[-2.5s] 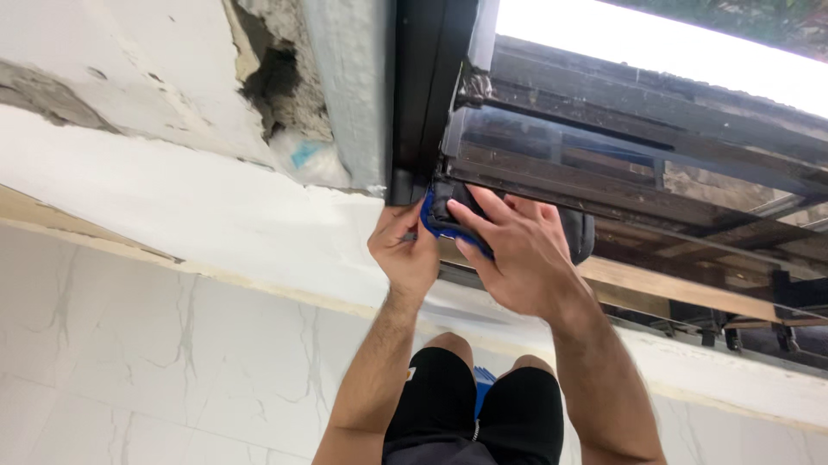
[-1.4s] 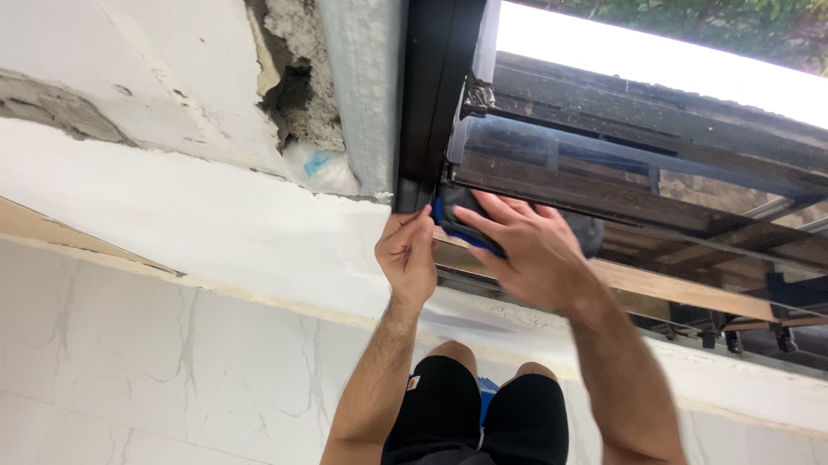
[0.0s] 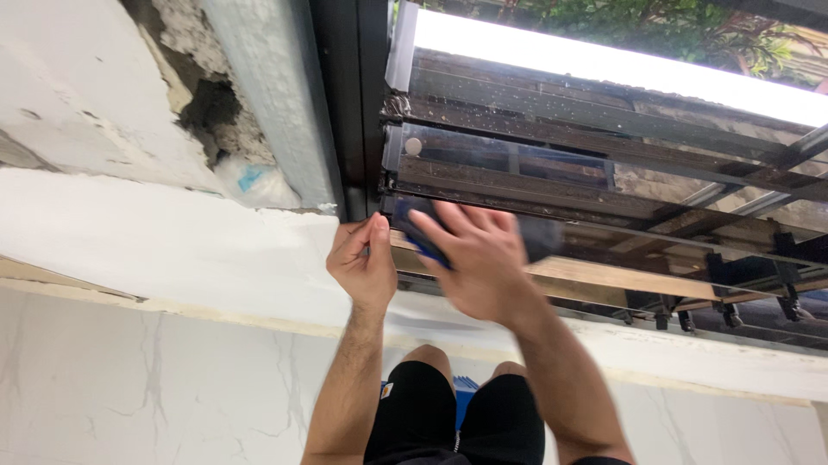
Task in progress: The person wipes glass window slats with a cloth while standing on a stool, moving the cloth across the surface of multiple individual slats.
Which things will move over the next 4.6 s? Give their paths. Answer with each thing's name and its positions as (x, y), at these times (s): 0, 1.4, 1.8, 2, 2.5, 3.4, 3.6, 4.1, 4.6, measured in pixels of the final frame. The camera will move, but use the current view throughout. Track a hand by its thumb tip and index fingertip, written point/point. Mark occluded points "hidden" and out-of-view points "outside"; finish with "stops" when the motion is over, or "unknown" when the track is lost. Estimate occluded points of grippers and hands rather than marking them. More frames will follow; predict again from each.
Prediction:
dark grey cloth with blue trim: (476, 232) (572, 253) (688, 288) (729, 289) (460, 234) (458, 228) (493, 239) (567, 251) (789, 298)
left hand: (380, 223)/(379, 217) (366, 223)/(372, 227) (363, 220)/(369, 224) (362, 221)/(368, 228) (375, 221)/(374, 215) (375, 220)/(376, 223) (358, 219)/(365, 225) (352, 221)/(358, 225) (359, 217)/(364, 224)
right hand: (442, 260)/(433, 218) (510, 262)/(515, 220) (647, 261)/(641, 259) (630, 249)/(634, 242) (388, 233)/(392, 195) (437, 253)/(418, 209) (455, 247)/(451, 208) (530, 246)/(524, 226) (705, 250)/(710, 239)

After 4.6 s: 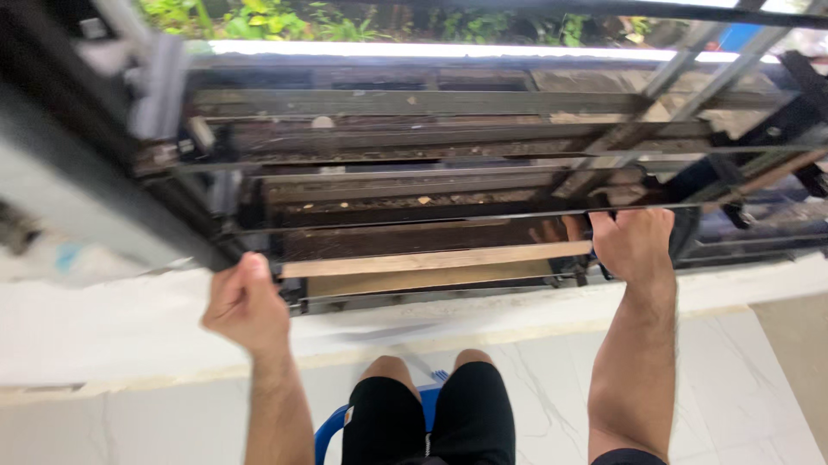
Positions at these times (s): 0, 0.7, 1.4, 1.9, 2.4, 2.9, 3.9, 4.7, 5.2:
dark grey cloth with blue trim: (653, 230) (341, 234) (572, 237) (480, 239) (408, 236) (603, 219) (582, 230) (434, 243) (431, 238)
left hand: (251, 259)/(260, 265) (270, 249)/(268, 241) (250, 255)/(257, 256) (251, 254)/(261, 259) (261, 254)/(265, 253) (254, 259)/(253, 254) (255, 262)/(262, 260) (261, 260)/(260, 253) (253, 262)/(262, 266)
right hand: (579, 204)/(582, 194) (285, 260)/(279, 222) (517, 226)/(511, 213) (454, 248)/(436, 227) (358, 267)/(347, 225) (561, 207)/(555, 222) (522, 232)/(530, 225) (402, 253)/(390, 228) (383, 268)/(370, 230)

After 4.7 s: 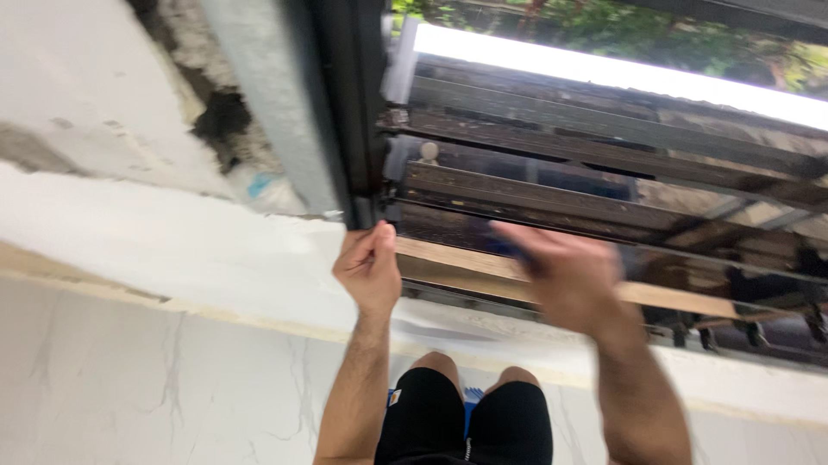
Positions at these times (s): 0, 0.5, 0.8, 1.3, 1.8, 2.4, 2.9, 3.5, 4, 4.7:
dark grey cloth with blue trim: (556, 254) (558, 249) (507, 246) (554, 250) (714, 282) (467, 236) (666, 267) (457, 234) (774, 291) (457, 222)
right hand: (521, 257)/(513, 229) (501, 266)/(499, 227) (470, 264)/(466, 226) (504, 259)/(499, 233) (651, 263)/(640, 265) (441, 258)/(430, 222) (586, 244)/(611, 222) (398, 236)/(401, 201) (657, 255)/(678, 267) (402, 221)/(406, 211)

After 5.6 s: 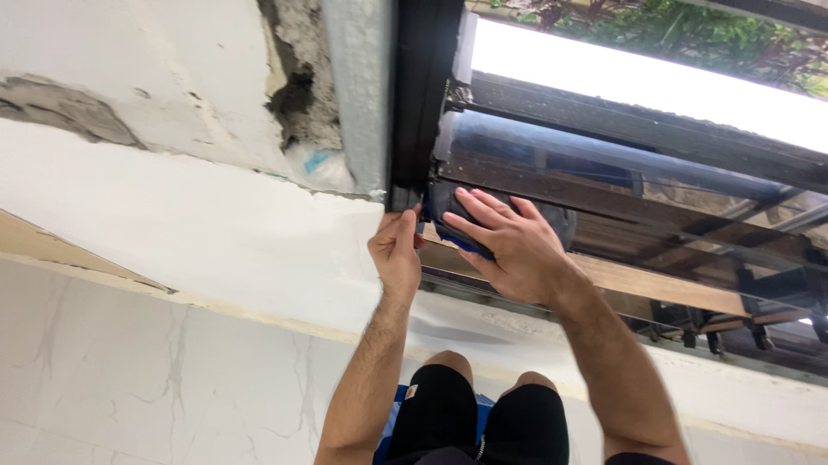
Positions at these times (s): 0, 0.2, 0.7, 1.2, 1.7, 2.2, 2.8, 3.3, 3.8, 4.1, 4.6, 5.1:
dark grey cloth with blue trim: (498, 220) (489, 223) (737, 285) (692, 279) (609, 265) (611, 257) (615, 255) (787, 313) (489, 217) (493, 216) (777, 294) (493, 225)
left hand: (408, 215)/(422, 230) (408, 217)/(423, 229) (416, 219)/(416, 214) (400, 211)/(405, 214) (405, 211)/(412, 222) (409, 212)/(414, 224) (417, 216)/(418, 217) (417, 217)/(419, 218) (420, 215)/(420, 210) stops
right hand: (454, 249)/(442, 212) (449, 251)/(435, 216) (656, 245)/(666, 233) (626, 246)/(637, 252) (582, 270)/(583, 243) (577, 252)/(580, 234) (547, 241)/(552, 216) (728, 280)/(713, 280) (438, 214)/(439, 209) (431, 206)/(436, 199) (742, 252)/(749, 256) (439, 235)/(437, 196)

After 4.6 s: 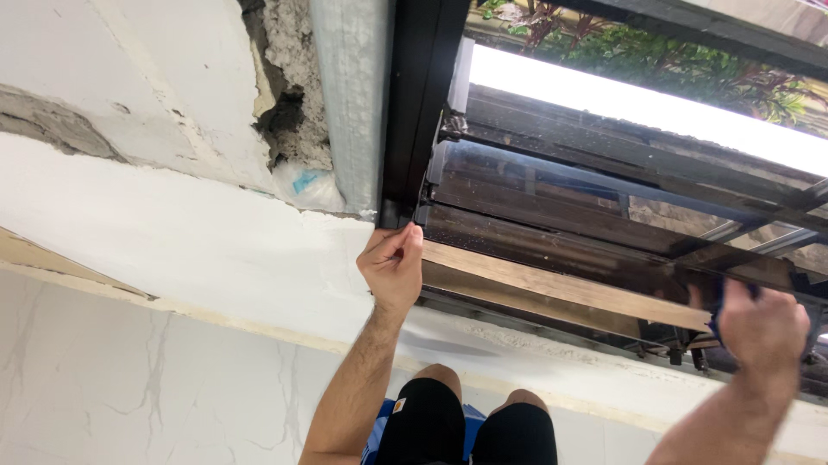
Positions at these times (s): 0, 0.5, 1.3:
dark grey cloth with blue trim: (761, 310) (488, 241) (730, 312)
right hand: (728, 269)/(734, 272) (434, 250)/(432, 210) (680, 271)/(679, 268)

